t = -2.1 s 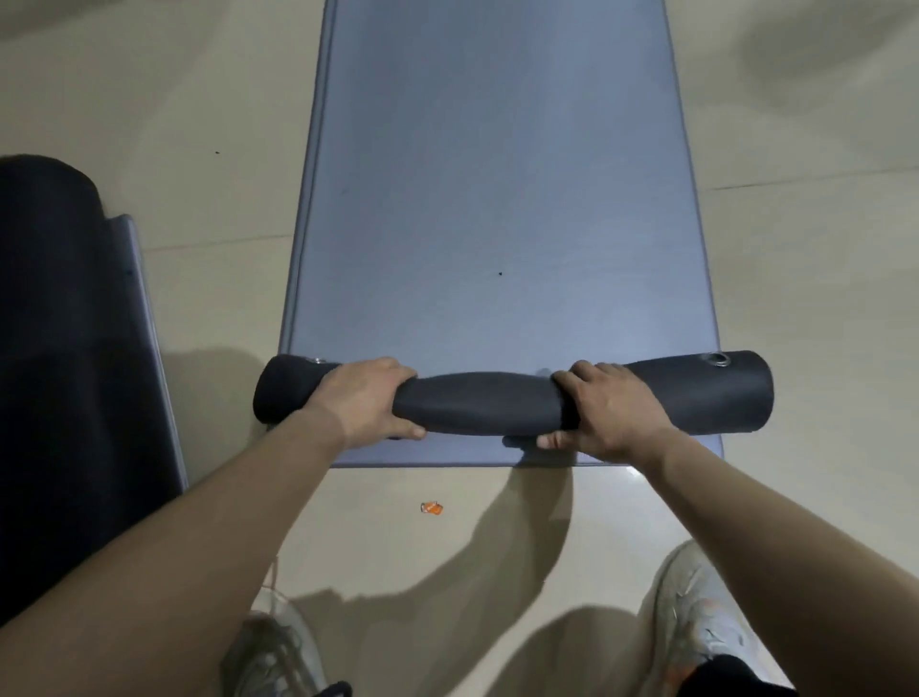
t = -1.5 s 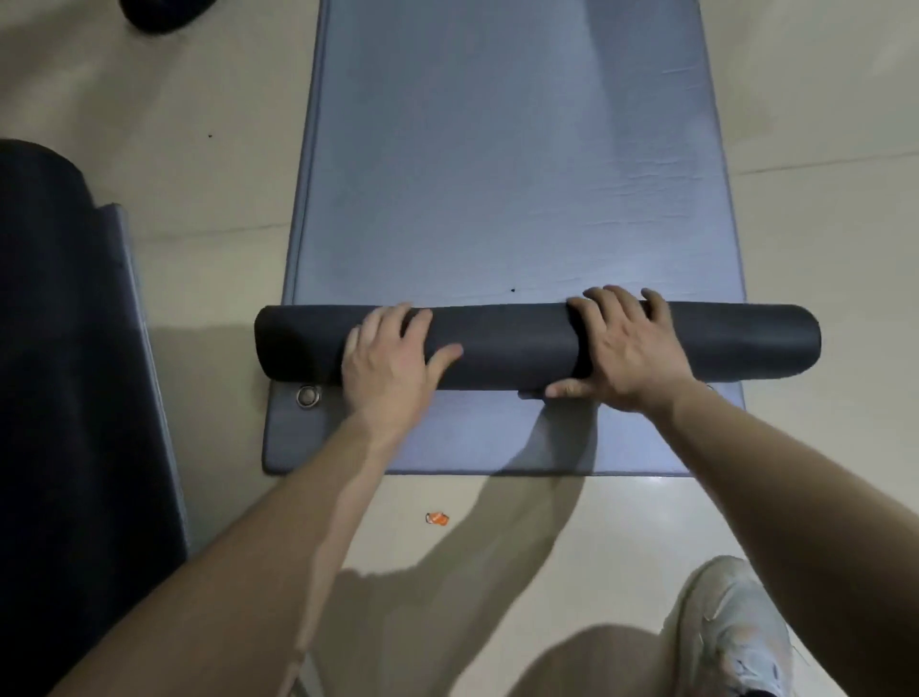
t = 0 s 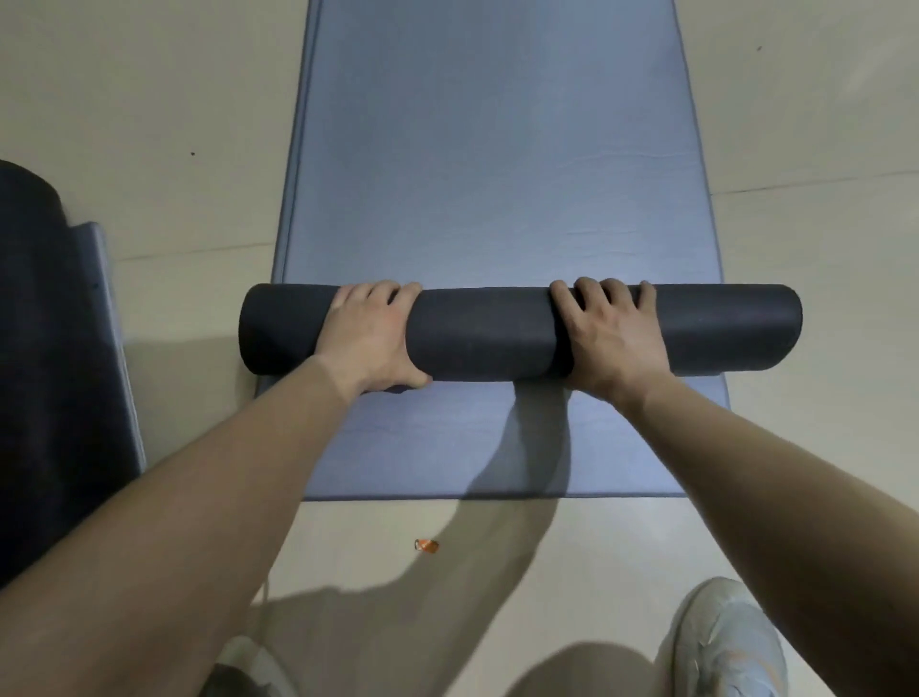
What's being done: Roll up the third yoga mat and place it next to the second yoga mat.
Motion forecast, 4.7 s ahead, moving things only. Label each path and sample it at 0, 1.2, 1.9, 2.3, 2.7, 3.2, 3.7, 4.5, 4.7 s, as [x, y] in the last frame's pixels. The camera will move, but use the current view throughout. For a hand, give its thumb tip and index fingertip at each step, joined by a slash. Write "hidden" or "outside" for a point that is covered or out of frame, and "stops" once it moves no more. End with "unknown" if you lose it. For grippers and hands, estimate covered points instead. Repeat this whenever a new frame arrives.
blue-grey yoga mat with black underside: [503, 230] [505, 218] [511, 295] [515, 255] [517, 334] [520, 328] [524, 289] [522, 349] [524, 333]
left hand: [434, 382]/[418, 286] [441, 383]/[438, 277] [428, 424]/[391, 363] [457, 339]/[415, 273] [426, 512]/[429, 397] [464, 504]/[415, 376] [470, 401]/[439, 289] [458, 461]/[428, 323] [457, 422]/[433, 297]
right hand: [580, 370]/[568, 294] [562, 376]/[565, 281] [567, 489]/[565, 363] [563, 409]/[577, 307] [579, 507]/[568, 405] [582, 489]/[593, 348] [585, 401]/[577, 302] [564, 426]/[605, 337] [598, 445]/[610, 323]

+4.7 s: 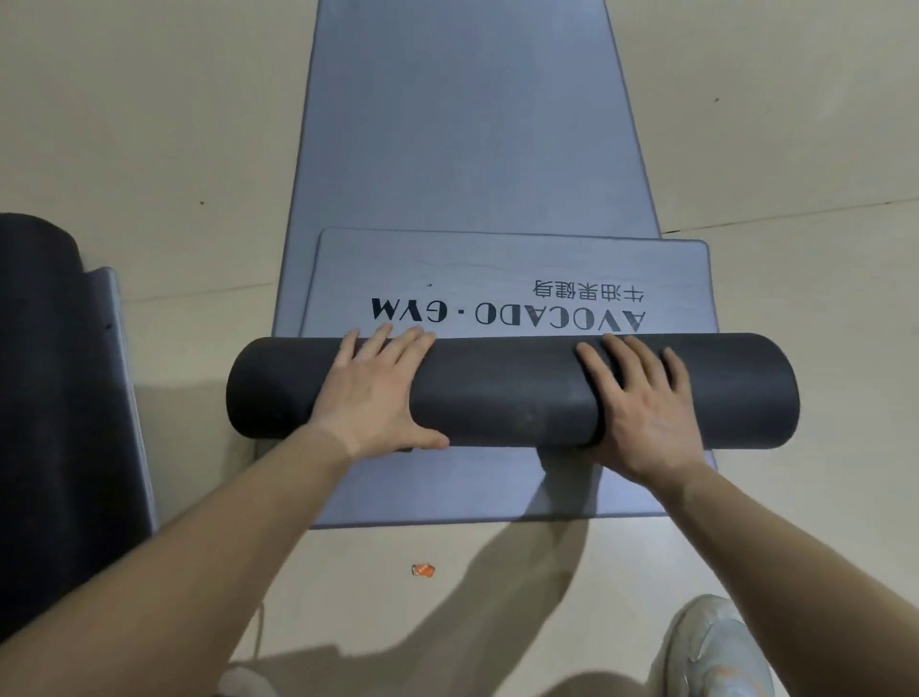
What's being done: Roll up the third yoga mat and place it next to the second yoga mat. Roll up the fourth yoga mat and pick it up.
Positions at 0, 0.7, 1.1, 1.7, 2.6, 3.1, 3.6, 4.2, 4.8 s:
blue-grey yoga mat with black underside: [510, 362] [516, 427] [513, 359] [369, 415] [163, 425] [162, 410] stops
blue-grey yoga mat with black underside: [468, 144] [468, 144] [468, 144] [468, 144] [468, 144] [458, 250] [487, 291] [515, 282] [500, 221]
left hand: [449, 446]/[425, 331] [453, 476]/[415, 381] [478, 417]/[440, 308] [308, 399]/[262, 340] [135, 422]/[83, 390] [401, 511]/[396, 448] [395, 551]/[410, 489] [476, 502]/[498, 467] [411, 423]/[399, 412]
right hand: [581, 465]/[587, 352] [566, 498]/[564, 365] [556, 418]/[546, 300] [342, 461]/[411, 384] [123, 496]/[185, 387] [478, 506]/[482, 458] [601, 511]/[580, 475] [688, 490]/[662, 463] [673, 414]/[679, 411]

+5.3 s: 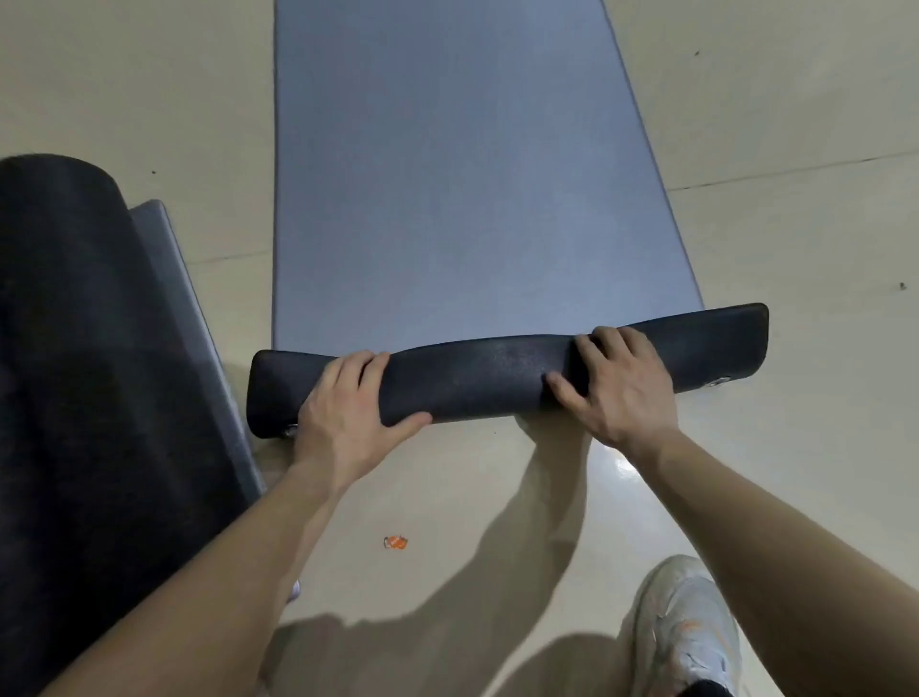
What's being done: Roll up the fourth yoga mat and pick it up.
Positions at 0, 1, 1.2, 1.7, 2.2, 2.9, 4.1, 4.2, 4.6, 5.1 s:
blue-grey yoga mat with black underside: [474, 223] [472, 241] [474, 240] [476, 254] [477, 235] [491, 237] [499, 214] [503, 244] [509, 266] [504, 224]
left hand: [424, 410]/[383, 358] [455, 444]/[427, 364] [456, 392]/[438, 332] [417, 479]/[431, 412] [397, 377]/[394, 354] [411, 435]/[435, 348] [438, 367]/[433, 275] [441, 406]/[436, 312] [454, 420]/[438, 334] [462, 329]/[430, 223]
right hand: [558, 372]/[593, 358] [547, 356]/[577, 357] [530, 420]/[557, 358] [545, 476]/[533, 410] [522, 397]/[518, 318] [560, 434]/[541, 345] [566, 362]/[560, 280] [566, 411]/[557, 319] [573, 446]/[573, 329] [564, 372]/[590, 255]

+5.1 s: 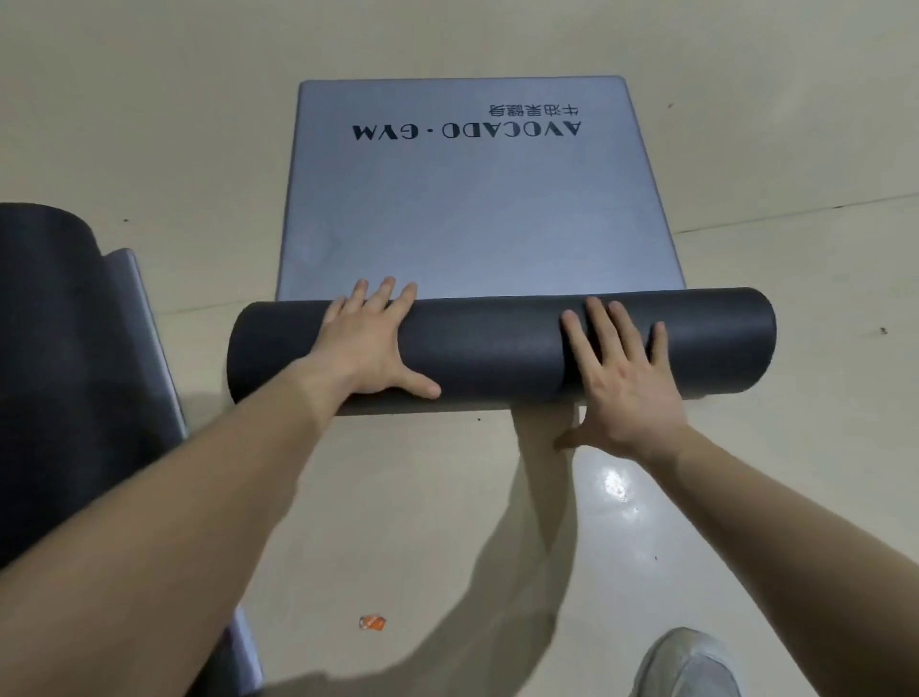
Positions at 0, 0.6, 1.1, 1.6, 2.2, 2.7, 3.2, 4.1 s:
blue-grey yoga mat with black underside: [488, 266] [499, 386] [502, 366] [497, 334] [503, 395] [503, 353] [513, 461] [514, 427]
left hand: [443, 387]/[410, 275] [410, 556]/[416, 442] [446, 491]/[394, 359] [413, 434]/[409, 324] [432, 446]/[412, 370] [440, 411]/[418, 302] [447, 508]/[430, 391] [354, 401]/[296, 345]
right hand: [551, 428]/[574, 308] [585, 552]/[566, 441] [558, 523]/[572, 385] [543, 437]/[546, 324] [548, 487]/[563, 350] [543, 423]/[548, 308] [559, 571]/[568, 418] [582, 420]/[595, 352]

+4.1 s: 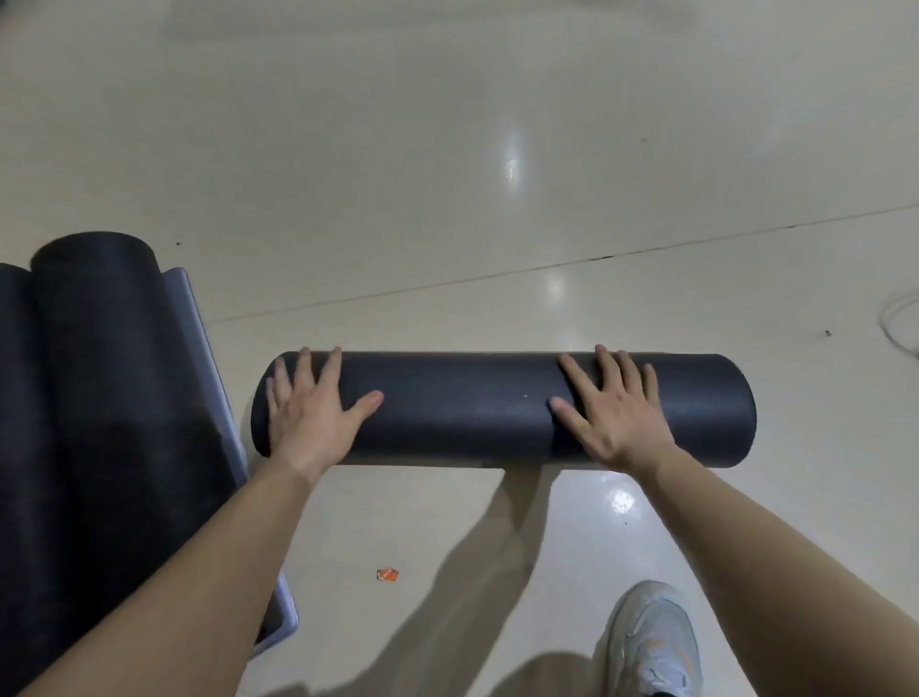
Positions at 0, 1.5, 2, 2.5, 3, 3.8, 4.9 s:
blue-grey yoga mat with black underside: [503, 408] [505, 408] [500, 450] [498, 458] [513, 431] [595, 316] hidden
left hand: [375, 387]/[328, 344] [398, 372]/[315, 306] [490, 458]/[454, 424] [478, 430]/[451, 417] [510, 403]/[462, 415] [583, 346]/[510, 340] unknown
right hand: [555, 400]/[569, 349] [539, 467]/[526, 352] [548, 509]/[517, 390] [557, 501]/[611, 431] [536, 383]/[583, 368] [601, 319]/[637, 302] unknown

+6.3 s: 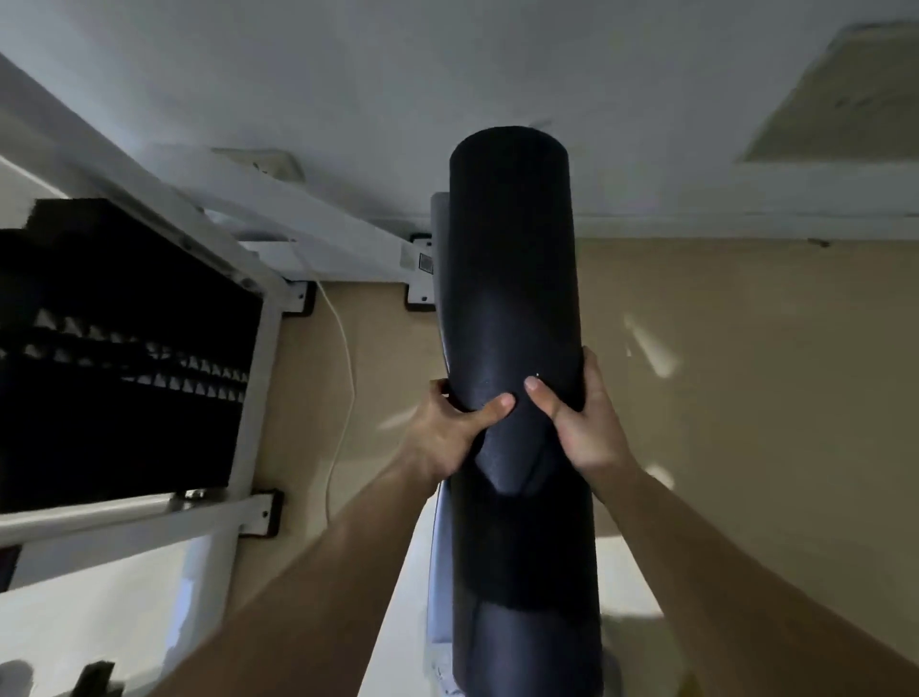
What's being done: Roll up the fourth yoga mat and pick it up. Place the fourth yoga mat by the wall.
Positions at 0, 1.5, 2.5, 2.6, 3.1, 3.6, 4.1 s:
blue-grey yoga mat with black underside: [517, 410] [490, 345] [651, 523] [651, 523] hidden hidden hidden
left hand: [516, 400]/[475, 389] [484, 363]/[457, 349] outside outside unknown
right hand: [525, 376]/[558, 342] [520, 347]/[548, 336] outside unknown

